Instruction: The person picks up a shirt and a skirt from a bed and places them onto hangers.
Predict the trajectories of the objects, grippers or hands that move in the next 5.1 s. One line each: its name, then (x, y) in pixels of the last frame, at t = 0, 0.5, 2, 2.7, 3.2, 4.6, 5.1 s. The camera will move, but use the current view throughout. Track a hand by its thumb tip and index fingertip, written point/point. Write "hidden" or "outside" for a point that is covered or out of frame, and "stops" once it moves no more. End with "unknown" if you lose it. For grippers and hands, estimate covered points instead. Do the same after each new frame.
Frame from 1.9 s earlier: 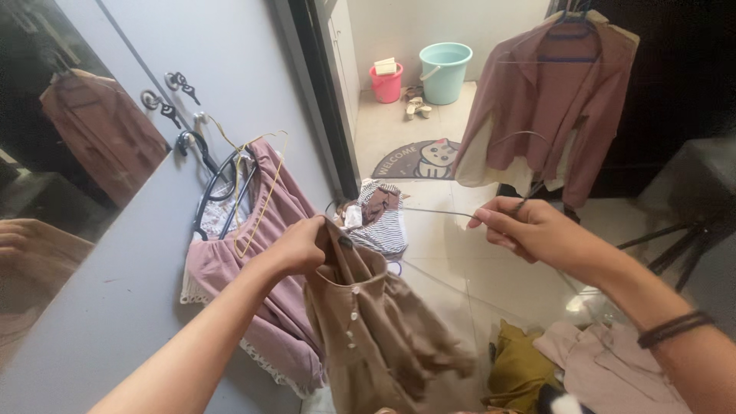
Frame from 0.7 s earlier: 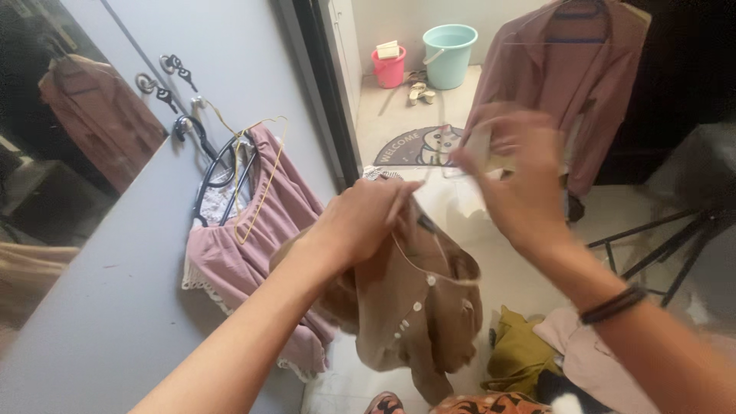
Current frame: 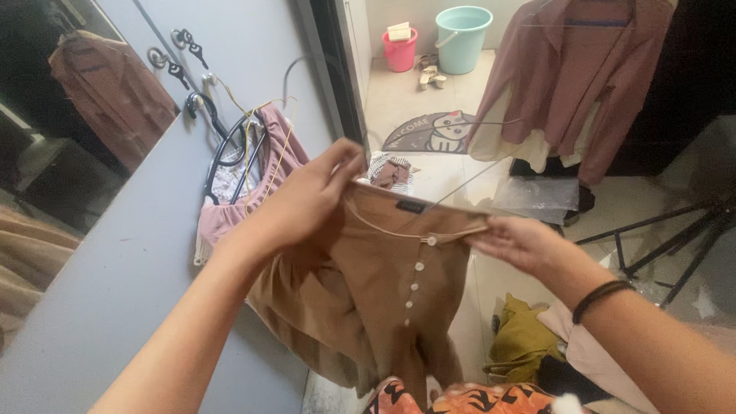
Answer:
brown buttoned blouse: (379, 287) (389, 268) (377, 263) (391, 296) (415, 290) (435, 270) (425, 254)
black wire hanger: (385, 173) (369, 197) (366, 197) (369, 210) (381, 202) (443, 159) (432, 154)
left hand: (359, 164)/(361, 159) (349, 218)/(350, 230) (363, 182)/(353, 218) (365, 198)/(345, 222) (393, 206)/(378, 211) (340, 190)/(341, 187) (322, 179)/(325, 179)
right hand: (488, 220)/(478, 225) (520, 151)/(500, 162) (460, 217)/(480, 170) (471, 201)/(465, 192) (454, 215)/(459, 220) (537, 168)/(529, 150) (522, 157)/(521, 146)

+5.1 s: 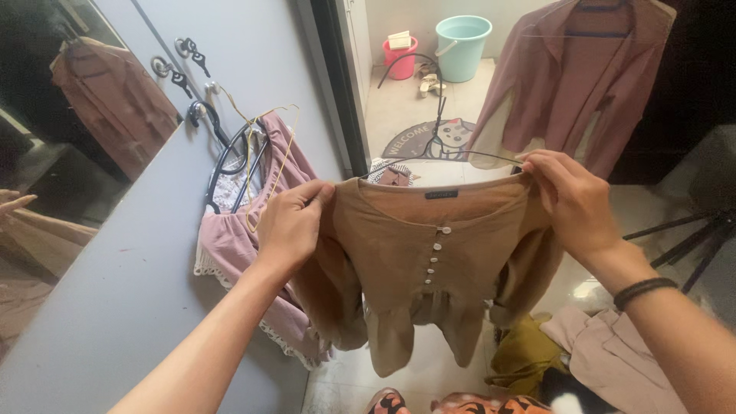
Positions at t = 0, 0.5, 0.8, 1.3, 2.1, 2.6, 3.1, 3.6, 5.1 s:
brown buttoned blouse: (431, 265) (413, 269) (416, 270) (399, 296) (394, 276) (406, 242) (396, 233) (333, 215) (302, 187)
black wire hanger: (437, 163) (438, 169) (416, 164) (425, 198) (407, 177) (417, 145) (400, 161) (297, 150) (267, 158)
left hand: (327, 189)/(329, 188) (314, 177)/(314, 211) (319, 183)/(319, 198) (326, 206)/(315, 216) (331, 207)/(310, 246) (331, 170)/(328, 189) (326, 198)/(326, 214) (254, 193)/(247, 199) (262, 183)/(266, 194)
right hand: (528, 167)/(527, 156) (518, 195)/(507, 185) (520, 166)/(515, 166) (504, 168)/(501, 173) (482, 165)/(473, 171) (464, 151)/(461, 126) (401, 164)/(394, 163) (290, 121)/(305, 146) (252, 131)/(259, 134)

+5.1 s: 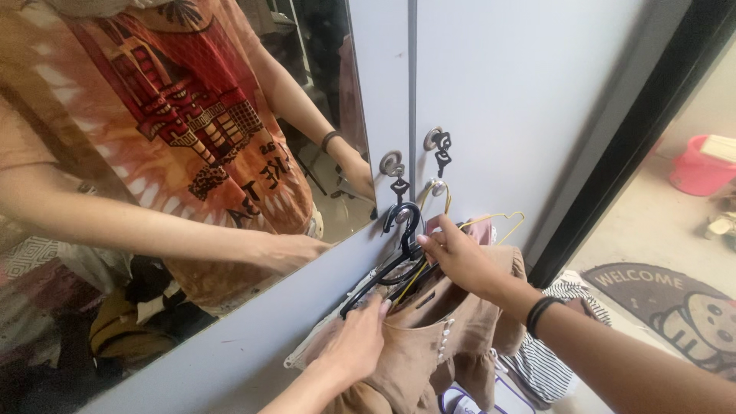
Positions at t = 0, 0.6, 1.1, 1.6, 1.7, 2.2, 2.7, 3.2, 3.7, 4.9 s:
brown buttoned blouse: (420, 345) (417, 349) (391, 346) (440, 361) (440, 361) (440, 361) hidden hidden hidden hidden
black wire hanger: (412, 276) (406, 264) (404, 260) hidden hidden hidden hidden hidden hidden hidden
left hand: (382, 304)/(380, 310) (377, 301)/(374, 312) (336, 325)/(355, 285) (386, 326)/(424, 286) (443, 356)/(471, 313) outside unknown
right hand: (421, 237)/(428, 240) (416, 249)/(413, 246) (417, 253)/(420, 245) (536, 326)/(544, 320) (582, 364)/(591, 357) unknown

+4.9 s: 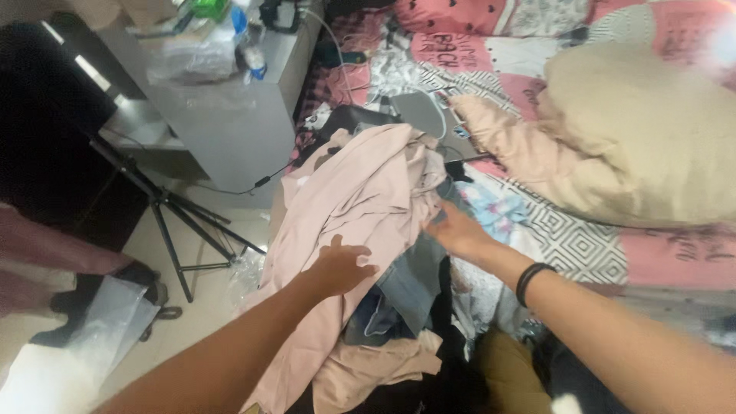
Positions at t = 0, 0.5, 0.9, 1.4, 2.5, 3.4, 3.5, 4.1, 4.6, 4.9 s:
pale pink pleated skirt: (351, 219) (351, 219) (361, 224) (368, 288) (433, 337) outside outside outside outside outside
left hand: (377, 274)/(371, 255) (380, 296)/(357, 255) (355, 225)/(350, 218) (347, 236)/(340, 237) (331, 393)/(312, 373) outside outside unknown
right hand: (424, 226)/(440, 203) (406, 238)/(421, 225) (440, 213)/(433, 215) (432, 241)/(420, 228) outside/(639, 253) outside/(477, 358) outside/(457, 396) unknown

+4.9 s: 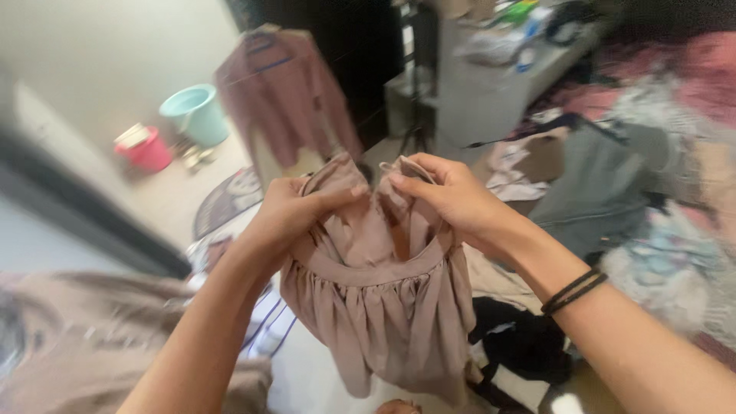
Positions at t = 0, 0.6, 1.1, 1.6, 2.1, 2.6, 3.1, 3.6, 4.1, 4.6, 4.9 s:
pale pink pleated skirt: (379, 293) (224, 322) (92, 303) (121, 200) (179, 134) (191, 106) (208, 95) (218, 89) (224, 101) (229, 97) (256, 94)
white wire hanger: (247, 62) (247, 62) (247, 62) (247, 62) (247, 62) (247, 62) (247, 62) (244, 68) (263, 58) (267, 73) (296, 74)
left hand: (353, 191)/(350, 205) (177, 226)/(188, 219) (41, 216)/(66, 215) (95, 121)/(111, 118) (156, 96)/(168, 89) (185, 71)/(196, 65) (200, 73)/(213, 55) (208, 70)/(217, 51) (219, 75)/(228, 73) (239, 67)/(249, 67) (269, 52)/(278, 53)
right hand: (398, 178)/(386, 175) (177, 212)/(177, 214) (61, 191)/(64, 205) (122, 102)/(132, 112) (201, 73)/(223, 78) (237, 63)/(259, 68) (247, 59)/(258, 58) (247, 61)/(257, 65) (258, 60)/(263, 66) (255, 79)/(264, 80) (279, 80)/(295, 80)

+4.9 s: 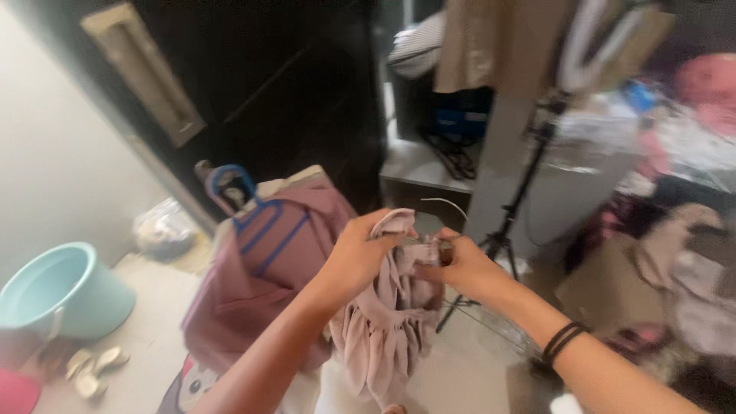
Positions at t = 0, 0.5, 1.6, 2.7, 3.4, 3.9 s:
pale pink pleated skirt: (385, 316) (530, 342) outside outside (578, 393) (631, 388)
white wire hanger: (449, 253) (683, 343) outside outside outside outside
left hand: (400, 237)/(410, 231) (470, 236)/(469, 225) (584, 298)/(611, 272) outside/(677, 305) (700, 214)/(630, 245) (643, 251)/(589, 270)
right hand: (414, 271)/(419, 253) (641, 263)/(657, 251) outside outside (636, 391)/(628, 348) outside

